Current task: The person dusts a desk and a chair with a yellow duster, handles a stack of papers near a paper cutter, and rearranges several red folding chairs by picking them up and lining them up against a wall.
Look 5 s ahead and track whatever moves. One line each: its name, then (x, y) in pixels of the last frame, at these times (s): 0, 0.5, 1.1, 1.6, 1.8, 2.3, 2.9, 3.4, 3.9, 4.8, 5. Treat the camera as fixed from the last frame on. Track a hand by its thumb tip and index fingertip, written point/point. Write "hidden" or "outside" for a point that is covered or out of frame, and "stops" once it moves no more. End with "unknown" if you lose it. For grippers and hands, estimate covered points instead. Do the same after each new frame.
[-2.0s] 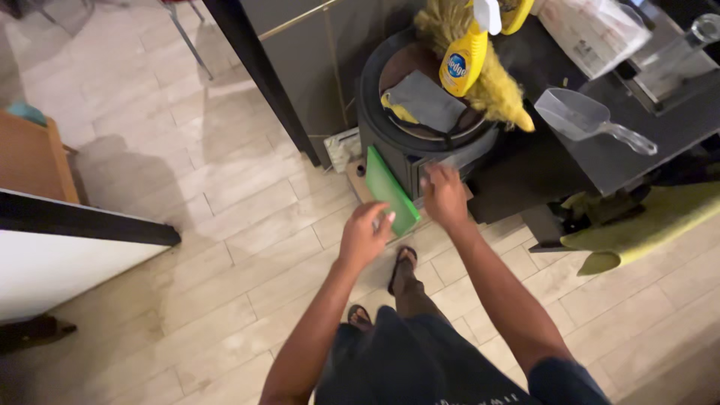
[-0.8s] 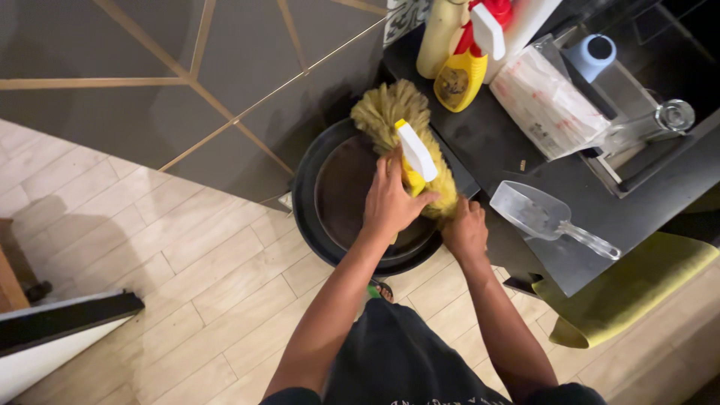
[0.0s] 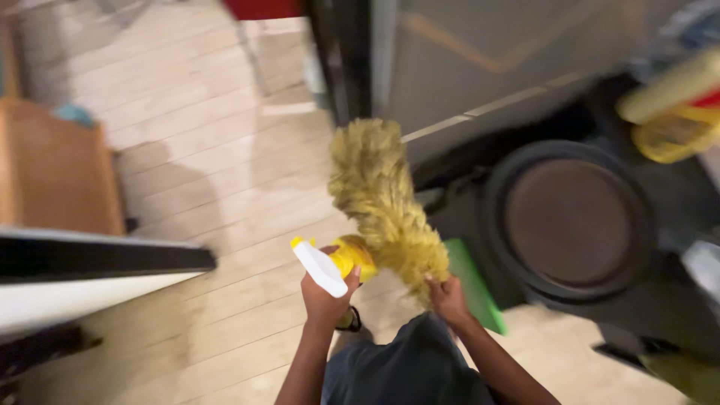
yellow feather duster: (385, 208) (204, 173) outside outside outside outside outside outside outside outside outside
yellow spray bottle with white trigger: (341, 262) (128, 252) (40, 122) outside outside outside outside outside outside outside outside
grey and yellow cloth: (349, 320) (163, 288) (77, 139) outside outside outside outside outside outside outside outside
left hand: (356, 268)/(336, 249) (138, 250)/(118, 243) (42, 121)/(28, 115) outside outside outside outside outside outside outside outside
right hand: (428, 275)/(430, 292) (253, 211)/(252, 210) (101, 33)/(101, 33) outside outside outside outside outside outside outside outside

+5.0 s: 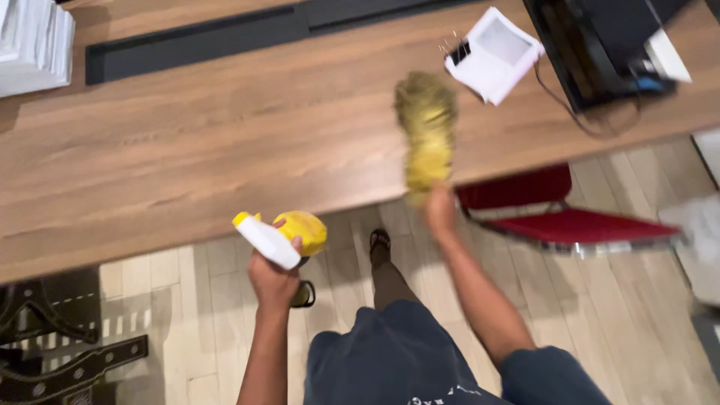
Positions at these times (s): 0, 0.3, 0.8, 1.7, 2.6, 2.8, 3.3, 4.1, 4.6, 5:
yellow feather duster: (426, 135) (348, 74) (380, 32) (256, 189) (256, 189) (256, 189) (256, 189) hidden hidden hidden
yellow spray bottle with white trigger: (289, 235) (239, 199) (192, 188) (307, 77) stops
grey and yellow cloth: (303, 292) (269, 217) (222, 207) (299, 97) (305, 112) (305, 112) (305, 112) hidden hidden hidden
bundle of receipts with black binder clip: (493, 56) (493, 56) (493, 56) (493, 56) (447, 58) (439, 89) (639, 153) outside outside (677, 24)
left hand: (297, 240)/(276, 223) (240, 175)/(223, 166) (182, 162)/(167, 155) (308, 48)/(296, 40) (405, 113)/(389, 94) (441, 133)/(427, 111) (620, 196)/(604, 161) outside outside (683, 29)/(656, 39)
right hand: (434, 183)/(426, 194) (377, 133)/(378, 129) (380, 95)/(377, 85) (408, 112)/(423, 102) (448, 88)/(449, 83) (442, 133)/(456, 105) (597, 206)/(632, 172) outside outside (704, 8)/(694, 9)

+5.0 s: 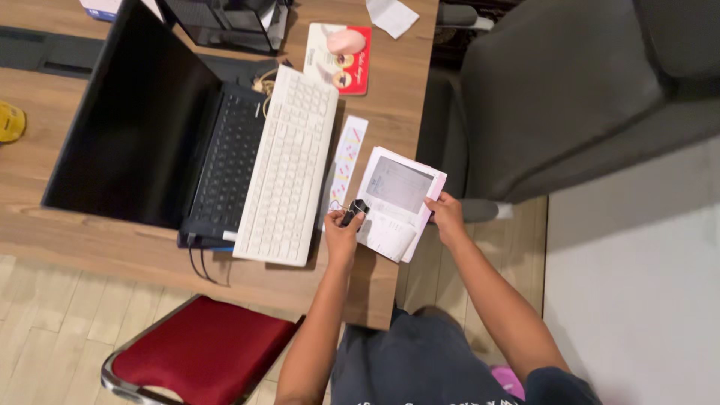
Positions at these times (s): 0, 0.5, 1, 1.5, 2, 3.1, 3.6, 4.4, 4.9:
bundle of receipts with black binder clip: (395, 204) (385, 155) (395, 146) (399, 135) (394, 133) (395, 137) (397, 144) (392, 139) (400, 89)
small folded white receipt: (390, 13) (390, 13) (393, 60) (395, 168) (385, 171) (387, 168) (408, 176) (398, 167) (405, 110)
left hand: (360, 216)/(343, 213) (361, 178)/(340, 175) (357, 161)/(345, 175) (366, 141)/(343, 162) (362, 139)/(347, 158) (355, 136)/(337, 159) (363, 140)/(346, 151) (378, 160)/(337, 147) (378, 101)/(343, 74)
right hand: (427, 199)/(427, 195) (404, 62)/(407, 41) (404, 73)/(401, 57) (408, 191)/(384, 170) (402, 179)/(377, 156) (399, 181)/(379, 151) (390, 151)/(396, 151) (394, 154)/(388, 127) (425, 93)/(430, 87)

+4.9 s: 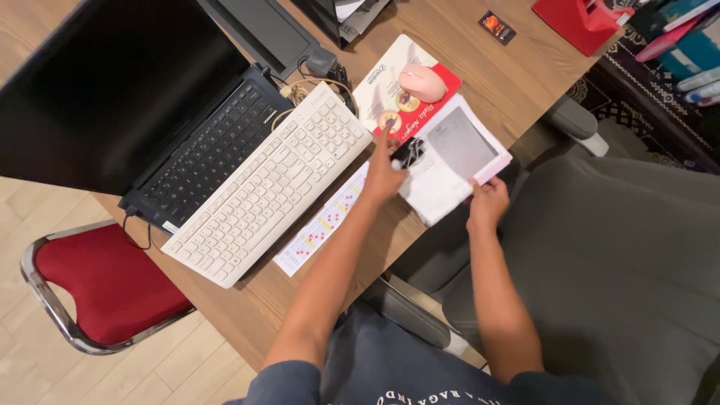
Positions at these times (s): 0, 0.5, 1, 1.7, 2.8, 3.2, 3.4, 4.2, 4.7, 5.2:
small folded white receipt: (433, 191) (429, 173) hidden hidden hidden hidden hidden hidden hidden hidden
left hand: (406, 173)/(388, 122) (325, 259)/(316, 239) (129, 402)/(129, 389) outside outside outside outside outside outside outside
right hand: (470, 182)/(482, 178) (451, 202)/(479, 184) (182, 372)/(173, 367) outside outside outside outside outside outside outside

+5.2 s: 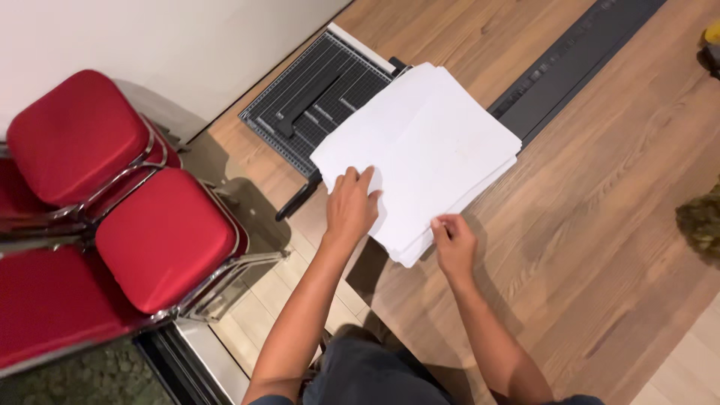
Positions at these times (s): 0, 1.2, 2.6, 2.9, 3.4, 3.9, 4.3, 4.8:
folded white paper sheet: (416, 197) (402, 205) (379, 166) hidden hidden hidden hidden hidden
thick stack of white paper: (416, 158) (409, 187) (428, 156) stops
red padded chair with chrome frame: (79, 137) (79, 137) (79, 137) (79, 137) (79, 137) (79, 137) (97, 146) (86, 148)
left hand: (377, 195)/(372, 168) (350, 145)/(365, 170) (324, 119)/(345, 124) (173, 135)/(205, 136) (41, 217)/(56, 213) (62, 224)/(66, 223) outside outside
right hand: (435, 222)/(437, 222) (442, 231)/(428, 228) (495, 173)/(507, 168) (315, 135)/(321, 121) (118, 168)/(117, 168) (94, 164)/(90, 158) (76, 107)/(96, 103) (83, 110)/(99, 93)

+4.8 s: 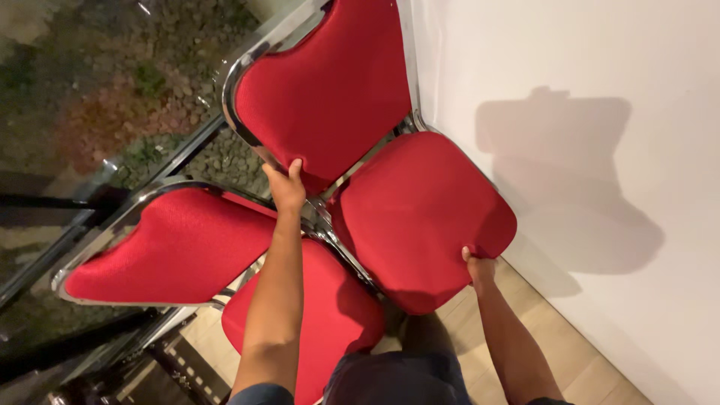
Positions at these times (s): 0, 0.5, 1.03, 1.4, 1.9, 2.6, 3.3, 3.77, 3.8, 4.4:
red padded chair with chrome frame: (419, 219) (412, 217) (416, 223) (430, 234) (461, 272) (451, 334) (538, 378) outside outside outside
left hand: (297, 160)/(276, 160) (369, 236)/(337, 245) (359, 247)/(348, 258) (353, 264)/(339, 276) (342, 346)/(328, 339) outside outside outside outside outside
right hand: (461, 245)/(488, 246) (456, 177)/(473, 168) (456, 174)/(457, 164) (481, 178)/(484, 172) (576, 223)/(563, 200) (512, 267)/(486, 231) (610, 335)/(575, 302) (658, 392)/(622, 352) (662, 397)/(626, 357) outside

